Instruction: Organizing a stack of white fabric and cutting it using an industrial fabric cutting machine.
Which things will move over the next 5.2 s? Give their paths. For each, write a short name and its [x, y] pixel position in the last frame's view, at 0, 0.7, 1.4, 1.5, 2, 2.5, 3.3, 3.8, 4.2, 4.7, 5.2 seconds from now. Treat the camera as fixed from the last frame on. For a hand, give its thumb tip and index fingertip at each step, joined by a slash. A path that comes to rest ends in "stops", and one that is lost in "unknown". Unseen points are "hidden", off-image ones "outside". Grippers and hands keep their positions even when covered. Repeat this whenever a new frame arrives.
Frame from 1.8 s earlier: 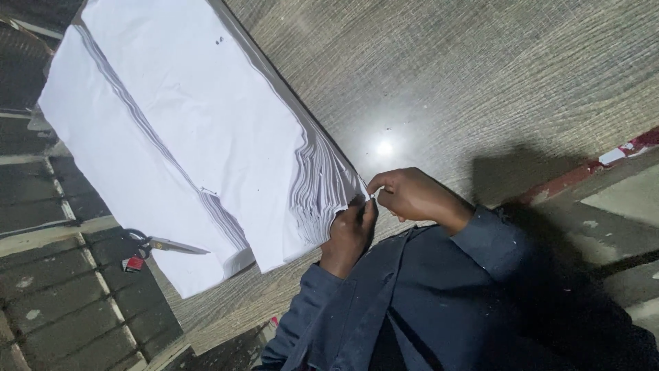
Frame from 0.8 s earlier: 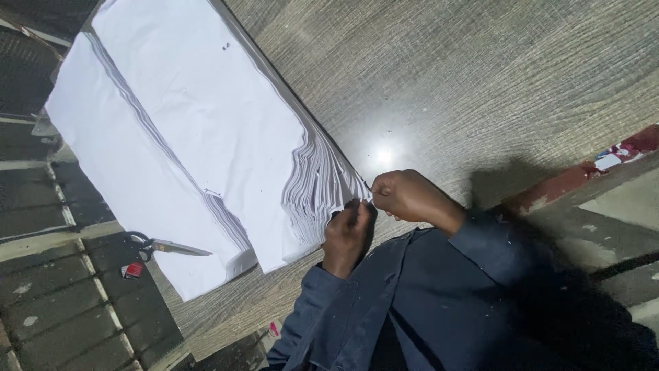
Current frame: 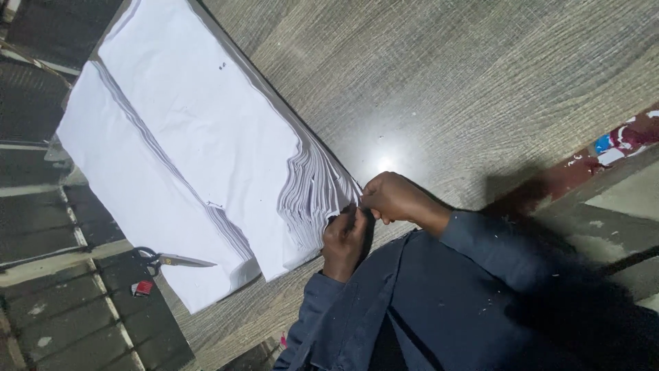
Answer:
stack of white fabric panels: [221, 134] [226, 158] [229, 138] [226, 140] [226, 133] [223, 133] [223, 135] [222, 135] [227, 133] [228, 131] [229, 137]
left hand: [360, 212]/[359, 213] [360, 219]/[362, 218] [356, 214]/[360, 224] [355, 213]/[358, 224] [351, 213]/[357, 225] [358, 211]/[357, 223] [353, 213]/[355, 224] [367, 213]/[369, 210] [370, 213]/[366, 215] [358, 213]/[359, 222] [369, 229]/[362, 247]
right hand: [363, 202]/[365, 211] [376, 203]/[364, 203] [365, 201]/[358, 206] [360, 203]/[356, 210] [359, 202]/[361, 209] [365, 203]/[365, 209] [363, 196]/[356, 202] [374, 198]/[361, 202] [385, 197]/[367, 195] [372, 199]/[369, 206] [374, 176]/[363, 180]

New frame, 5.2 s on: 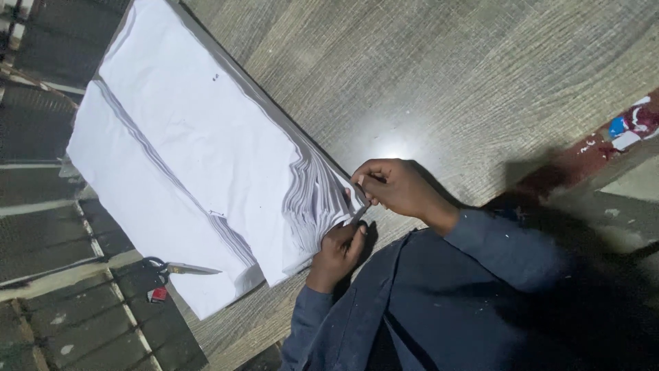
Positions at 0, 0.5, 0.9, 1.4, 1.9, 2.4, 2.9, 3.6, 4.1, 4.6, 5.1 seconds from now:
stack of white fabric panels: [220, 144] [216, 135] [210, 144] [199, 145] [184, 156] [183, 162] [180, 169] [184, 179] [194, 179] [194, 158] [163, 148]
left hand: [366, 229]/[360, 247] [334, 232]/[349, 223] [293, 247]/[267, 240] [281, 211]/[272, 212] [268, 210]/[261, 220] [265, 213]/[257, 226] [265, 217]/[256, 229] [266, 223]/[256, 233] [312, 237]/[284, 213] [292, 262]/[315, 251] [243, 251]/[252, 245]
right hand: [366, 178]/[355, 182] [338, 186]/[325, 181] [319, 207]/[305, 197] [307, 203]/[301, 202] [290, 201]/[293, 205] [306, 208]/[305, 204] [291, 209]/[294, 211] [329, 206]/[335, 217] [299, 179]/[302, 190] [285, 203]/[287, 203] [254, 129]/[258, 157]

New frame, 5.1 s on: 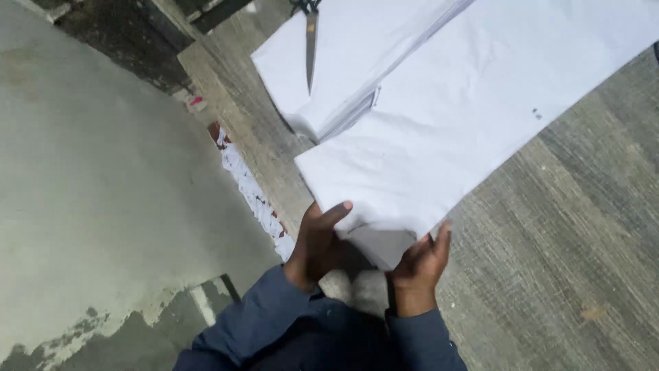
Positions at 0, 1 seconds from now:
stack of white fabric panels: [463, 108] [483, 71]
left hand: [344, 208]/[342, 192] [330, 228]/[326, 208]
right hand: [466, 213]/[430, 194] outside

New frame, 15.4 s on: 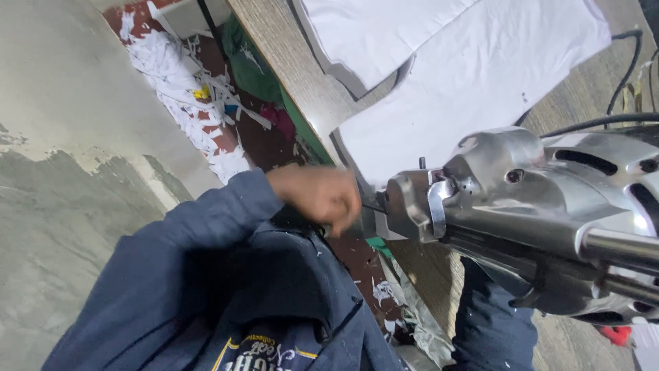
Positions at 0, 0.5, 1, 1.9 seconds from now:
metal fabric cutting machine: hidden hidden [556, 225] [597, 260]
left hand: [350, 245]/[340, 254] [394, 236]/[400, 234] [405, 272]/[404, 265] [396, 254]/[398, 250]

